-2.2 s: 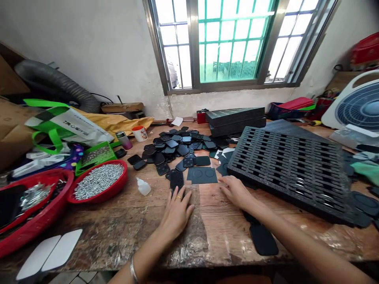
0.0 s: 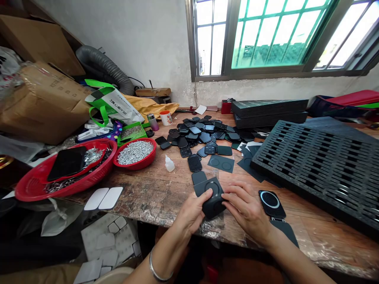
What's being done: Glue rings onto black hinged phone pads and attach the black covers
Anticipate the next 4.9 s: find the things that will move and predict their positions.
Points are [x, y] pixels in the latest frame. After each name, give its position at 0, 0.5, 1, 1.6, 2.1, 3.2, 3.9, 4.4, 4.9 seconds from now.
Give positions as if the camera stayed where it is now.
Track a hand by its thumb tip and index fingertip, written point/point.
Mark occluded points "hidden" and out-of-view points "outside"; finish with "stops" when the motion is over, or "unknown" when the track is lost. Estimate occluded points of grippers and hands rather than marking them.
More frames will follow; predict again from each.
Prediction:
black hinged pad with silver ring: [277, 218] [277, 218] [277, 218] [277, 218] [277, 218] [282, 214] [225, 213] [222, 228] [222, 230]
black cover with embossed circle: [214, 207] [206, 255] [186, 228] [168, 280] hidden [261, 268] [191, 231] [183, 238] [182, 238]
black cover with embossed circle: [210, 189] [196, 179] [217, 184] [209, 222] [210, 206] [314, 194] [255, 210] [235, 214] [234, 216]
white backing sheet: [212, 200] [206, 190] [216, 207] [214, 238] hidden hidden hidden hidden hidden
left hand: [215, 190]/[216, 186] [203, 182]/[202, 180] [214, 193]/[212, 190] [210, 232]/[205, 224] unknown
right hand: [228, 202]/[220, 198] [229, 254]/[224, 264] [220, 207]/[213, 196] [219, 213]/[218, 212] [225, 207]/[227, 204] [326, 195]/[324, 198] [262, 202]/[261, 208] [241, 206]/[243, 211] [242, 207]/[244, 212]

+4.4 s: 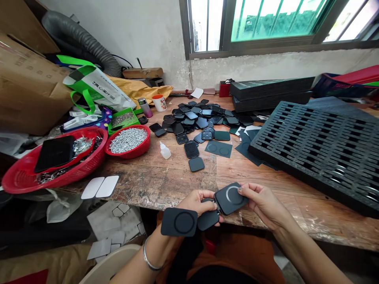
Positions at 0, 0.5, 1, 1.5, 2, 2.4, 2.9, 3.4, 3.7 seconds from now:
black cover with embossed circle: [179, 222] [178, 222] [179, 223] [180, 223] [183, 229] [184, 232] [184, 235] [184, 238] [186, 238]
right hand: [238, 189]/[239, 194] [238, 190]/[240, 195] [238, 191]/[247, 200] [238, 191]/[242, 197] [238, 192]/[243, 199] [241, 194]/[243, 199] [241, 193]/[242, 200] [238, 190]/[243, 200] [234, 189]/[246, 187]

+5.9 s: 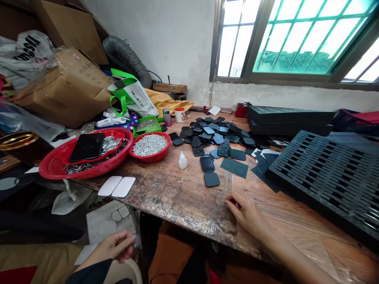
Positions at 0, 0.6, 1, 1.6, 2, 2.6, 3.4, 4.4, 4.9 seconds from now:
black cover with embossed circle: [90, 273] hidden hidden hidden [190, 246] [187, 244] [193, 252] hidden hidden
black hinged phone pad: [209, 171] [207, 169] [192, 192] [187, 192] [187, 192] [187, 192] [187, 192] [190, 188] [186, 193]
black hinged phone pad: [231, 153] [229, 149] [215, 206] [213, 201] [205, 195] [203, 194] [201, 200] stops
black hinged phone pad: hidden [215, 151] [215, 151] [212, 156] [219, 168] [223, 202] [219, 203] stops
black hinged phone pad: [197, 147] [197, 147] [197, 147] [197, 147] [197, 147] [197, 147] [239, 168] [238, 214] [239, 215]
left hand: [152, 228]/[144, 242] [218, 187]/[216, 173] [192, 199]/[200, 196] [224, 221]/[225, 197] [212, 213]/[215, 193] [214, 210]/[218, 191] [218, 223]/[223, 197] [196, 206]/[200, 185] [207, 203]/[211, 183]
right hand: [229, 200]/[227, 204] [233, 153]/[231, 152] [234, 207]/[219, 202] [216, 159]/[208, 156] [224, 177]/[223, 182] [226, 188]/[218, 186] [244, 183]/[236, 175] [235, 220]/[230, 193] [226, 151]/[229, 148]

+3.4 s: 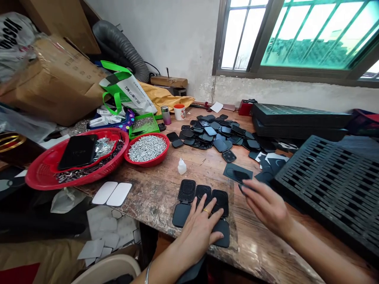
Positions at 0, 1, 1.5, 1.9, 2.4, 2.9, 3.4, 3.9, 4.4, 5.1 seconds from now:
black cover with embossed circle: [192, 272] hidden hidden [201, 271] [208, 269] [209, 270] [198, 269] [175, 260] [155, 252] hidden
black hinged phone pad: [244, 181] [240, 228] stops
black hinged phone pad: [229, 155] [229, 155] [230, 153] [246, 168] [267, 233] [267, 235] [265, 238] [265, 244] stops
small white glue bottle: [182, 166] [182, 166] [182, 166] [182, 166] [182, 166] [182, 166] [182, 166] [182, 166] [197, 167] [202, 173]
left hand: [218, 237]/[225, 210] [196, 218]/[200, 195] [207, 217]/[213, 194] [234, 237]/[240, 214] [241, 243]/[247, 220] [242, 244]/[248, 220] [234, 240]/[239, 215] [183, 216]/[186, 197] [184, 217]/[188, 199] [186, 219]/[188, 200]
right hand: [249, 198]/[241, 189] [236, 234]/[232, 205] [229, 156]/[231, 152] [258, 180]/[251, 173] [258, 255]/[256, 231] [255, 231]/[254, 210] [258, 233]/[257, 210] [196, 175]/[192, 166] [197, 176]/[198, 170] [200, 172]/[202, 174]

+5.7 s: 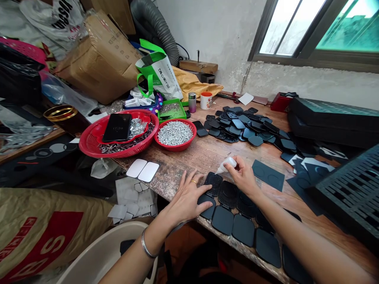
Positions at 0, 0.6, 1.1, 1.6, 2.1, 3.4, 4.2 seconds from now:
black cover with embossed circle: hidden hidden hidden [188, 249] [199, 261] [210, 264] [219, 267]
small white glue bottle: [227, 165] [227, 175] [218, 166] [245, 169] [248, 175] [270, 181] [273, 189]
left hand: [210, 205]/[213, 187] [211, 205]/[210, 182] [211, 205]/[209, 183] [217, 207]/[220, 190] [233, 230]/[233, 206] [243, 229]/[242, 206] [253, 237]/[252, 212]
right hand: [227, 164]/[228, 166] [225, 175]/[227, 177] [216, 166]/[219, 167] [246, 163]/[245, 168] [248, 173]/[251, 177] [274, 176]/[271, 181] [271, 189]/[278, 195]

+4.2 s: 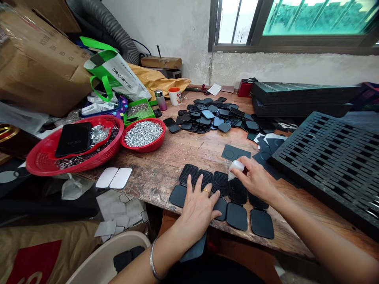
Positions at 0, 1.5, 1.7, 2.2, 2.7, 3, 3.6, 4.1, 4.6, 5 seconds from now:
black cover with embossed circle: [194, 249] [212, 257] [212, 257] [211, 257] [233, 266] [233, 264] [234, 263] [236, 264] [194, 258] hidden
small white glue bottle: [236, 168] [258, 174] [251, 179] [256, 167] [282, 178] [277, 174] [267, 174] [304, 183] [289, 194] [291, 193]
left hand: [223, 214]/[222, 193] [246, 232]/[242, 202] [246, 231]/[242, 202] [245, 232]/[241, 202] [268, 235]/[267, 208] [264, 231]/[266, 208] [268, 232]/[266, 208] [270, 234]/[266, 208] [225, 211]/[227, 199] [186, 189]/[187, 181]
right hand: [233, 168]/[239, 172] [256, 172]/[261, 176] [249, 177]/[255, 182] [257, 164]/[260, 168] [285, 173]/[283, 176] [277, 172]/[279, 174] [265, 173]/[267, 176] [311, 180]/[304, 175] [286, 201]/[287, 190] [281, 194]/[289, 190]

